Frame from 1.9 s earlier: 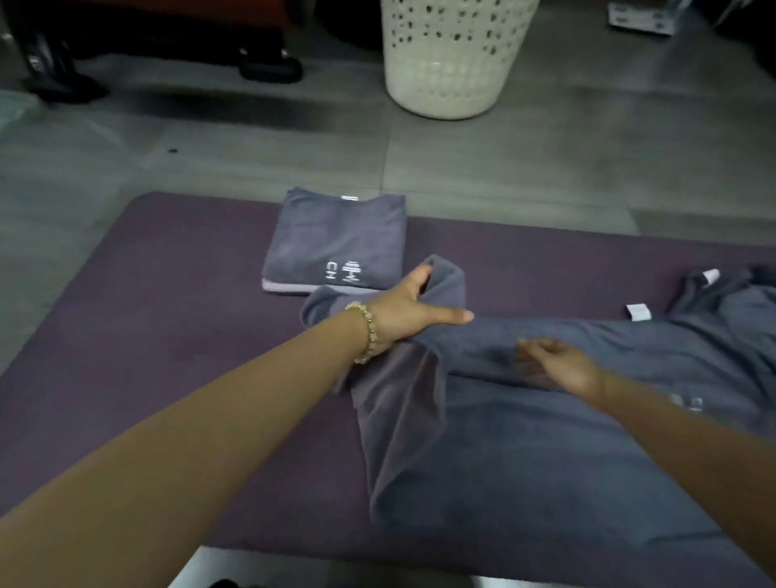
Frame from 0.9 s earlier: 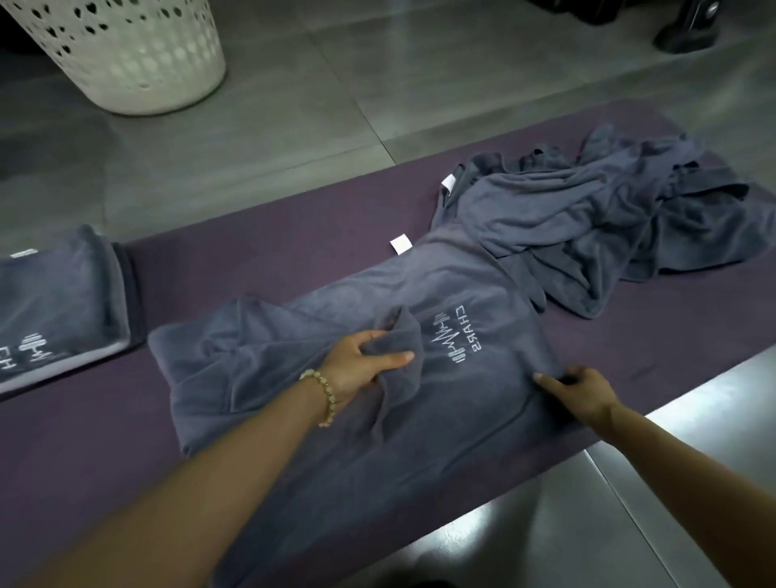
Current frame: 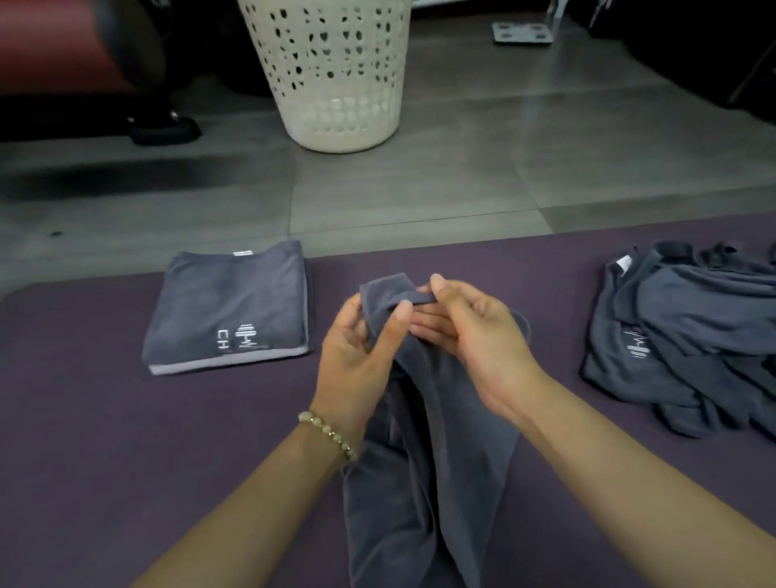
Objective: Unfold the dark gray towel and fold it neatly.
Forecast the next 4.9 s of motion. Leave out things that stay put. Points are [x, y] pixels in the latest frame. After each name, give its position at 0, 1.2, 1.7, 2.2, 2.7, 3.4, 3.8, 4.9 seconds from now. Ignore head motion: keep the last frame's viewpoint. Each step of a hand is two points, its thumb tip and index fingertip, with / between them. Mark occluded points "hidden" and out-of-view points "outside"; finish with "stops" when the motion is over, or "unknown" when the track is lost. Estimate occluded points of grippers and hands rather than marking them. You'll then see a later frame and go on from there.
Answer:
dark gray towel with white logo: [430, 443] [360, 433] [359, 443] [310, 483] [313, 476] [328, 494] [328, 488] hidden
left hand: [412, 301]/[407, 292] [277, 304]/[319, 313] [232, 304]/[232, 328] [221, 456]/[185, 498] [287, 396]/[288, 402] [337, 468]/[355, 459] [290, 429]/[278, 463] unknown
right hand: [431, 280]/[417, 293] [294, 301]/[304, 308] [327, 388]/[361, 379] [354, 458]/[403, 431] [337, 404]/[361, 406] [325, 426]/[348, 435] [372, 384]/[373, 397] unknown

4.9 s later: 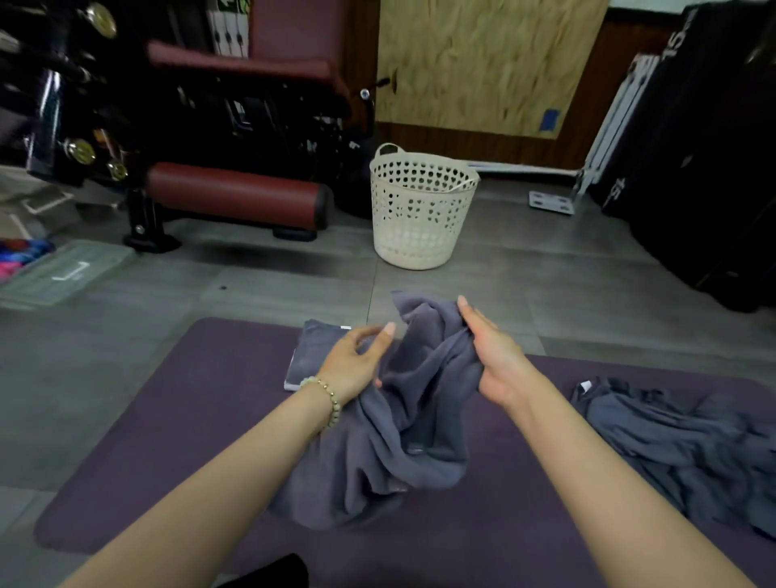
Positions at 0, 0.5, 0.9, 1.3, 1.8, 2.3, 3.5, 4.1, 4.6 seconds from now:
dark gray towel with white logo: [388, 424] [445, 442] [408, 470] [432, 476] [414, 450] [424, 487] [413, 408] [472, 469] [465, 436]
left hand: [391, 319]/[390, 332] [392, 306]/[399, 329] [432, 346]/[443, 358] [449, 368]/[444, 372] [409, 328]/[411, 356] [450, 360]/[454, 370] [312, 331]/[284, 336] [431, 345]/[423, 349] [422, 347]/[421, 342]
right hand: [454, 297]/[434, 305] [464, 341]/[475, 360] [442, 352]/[444, 345] [451, 346]/[464, 328] [472, 347]/[466, 353] [449, 346]/[446, 344] [573, 319]/[579, 331] [583, 365]/[593, 377] [552, 374]/[553, 374]

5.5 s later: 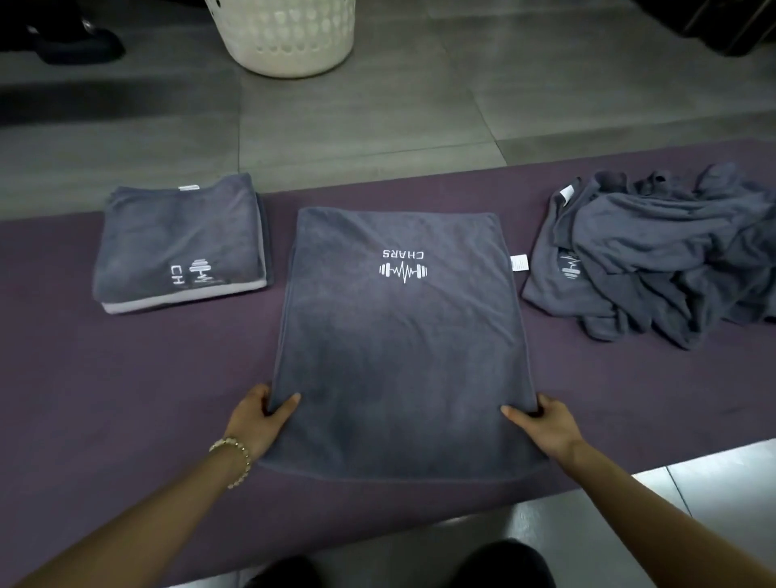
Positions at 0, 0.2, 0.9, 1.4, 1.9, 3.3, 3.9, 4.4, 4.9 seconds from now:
dark gray towel with white logo: [403, 346] [401, 345] [401, 287] [401, 287] [400, 288] [394, 338] stops
left hand: [301, 394]/[285, 405] [289, 409]/[287, 419] [265, 286]/[275, 276] [314, 317]/[286, 332] [308, 313]/[298, 329] [276, 268]/[282, 278] [270, 344]/[273, 359] [255, 356]/[250, 364] [299, 341]/[293, 354]
right hand: [504, 406]/[514, 402] [503, 406]/[512, 413] [540, 289]/[535, 281] [496, 323]/[505, 334] [493, 319]/[500, 325] [508, 274]/[508, 278] [498, 345]/[510, 366] [518, 338]/[528, 353] [443, 380]/[444, 343]

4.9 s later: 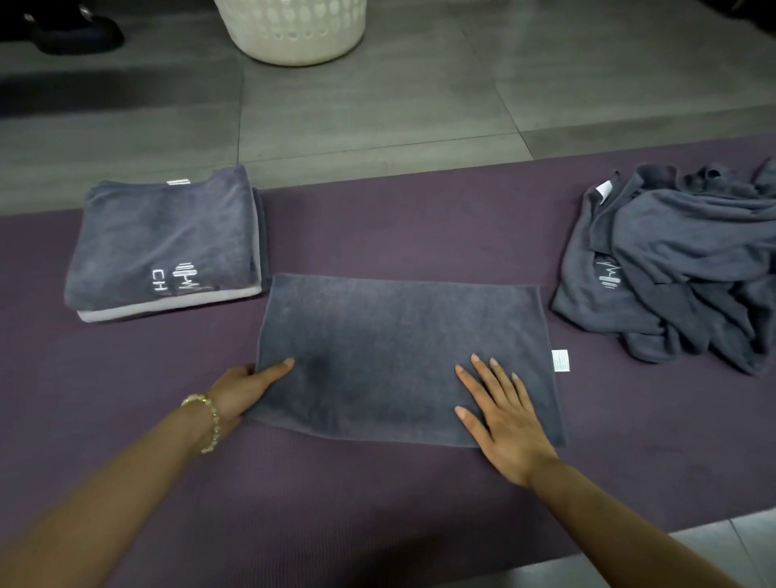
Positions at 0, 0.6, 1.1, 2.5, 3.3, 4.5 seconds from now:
dark gray towel with white logo: [406, 360] [462, 373] [480, 362] [455, 294] [163, 236] [149, 236]
left hand: [294, 358]/[289, 370] [426, 331]/[422, 313] [453, 383]/[427, 325] [247, 371]/[212, 329] [184, 332]/[181, 331] [353, 258]/[331, 228]
right hand: [461, 408]/[462, 362] [524, 343]/[499, 360] [550, 341]/[560, 343] [443, 288]/[456, 259] [183, 202]/[202, 182] [451, 276]/[461, 236]

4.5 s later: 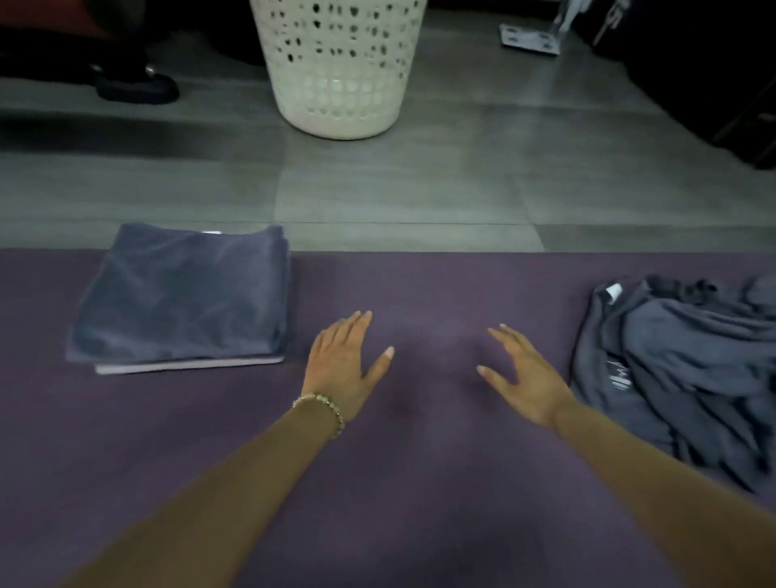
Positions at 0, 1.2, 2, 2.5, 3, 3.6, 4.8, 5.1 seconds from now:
dark gray towel with white tag: [673, 352] [732, 379] [435, 429] [439, 438] [578, 417] hidden [309, 445] [309, 445]
left hand: [393, 347]/[367, 308] [572, 373]/[608, 415] [277, 436]/[254, 472] [369, 387]/[363, 357] unknown
right hand: [478, 368]/[488, 327] [583, 420]/[601, 449] [483, 385]/[499, 359] [406, 381]/[426, 406] unknown

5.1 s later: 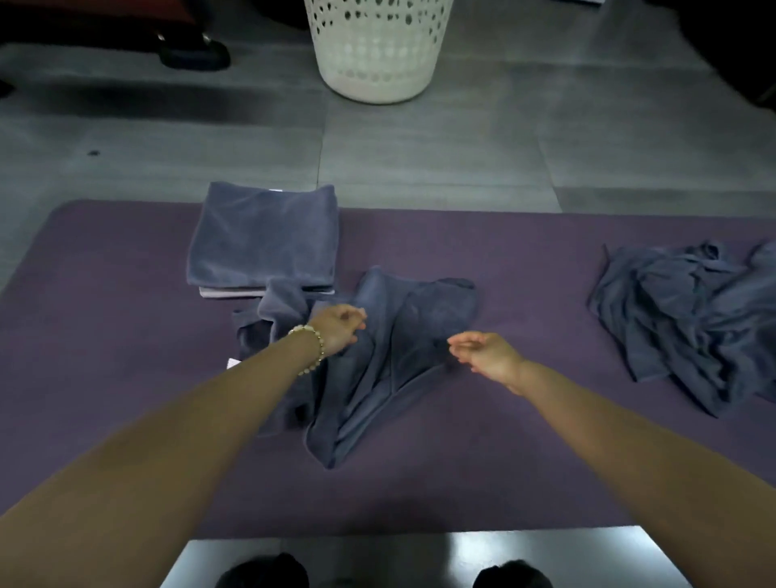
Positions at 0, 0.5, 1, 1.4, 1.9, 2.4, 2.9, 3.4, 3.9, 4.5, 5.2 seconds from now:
dark gray towel with white tag: [364, 352] [354, 344] [388, 370] [397, 380] [532, 362] [486, 351] [477, 368] [477, 367] [468, 364] [462, 376] [389, 379]
left hand: [360, 314]/[366, 322] [422, 321]/[414, 334] [515, 339]/[506, 356] [483, 321]/[465, 320] [598, 236]/[594, 236] [605, 383]/[585, 401] [604, 422]/[587, 421] [600, 413]/[583, 411] [569, 368]/[560, 361] [350, 344]/[324, 310] [233, 324]/[235, 353]
right hand: [452, 350]/[448, 343] [431, 357]/[435, 356] [515, 388]/[503, 387] [516, 410]/[517, 425] [634, 368]/[618, 372] [618, 433]/[620, 453] [638, 448]/[644, 470] [638, 438]/[643, 463] [645, 432]/[648, 442] [419, 358]/[428, 327] [283, 323]/[305, 347]

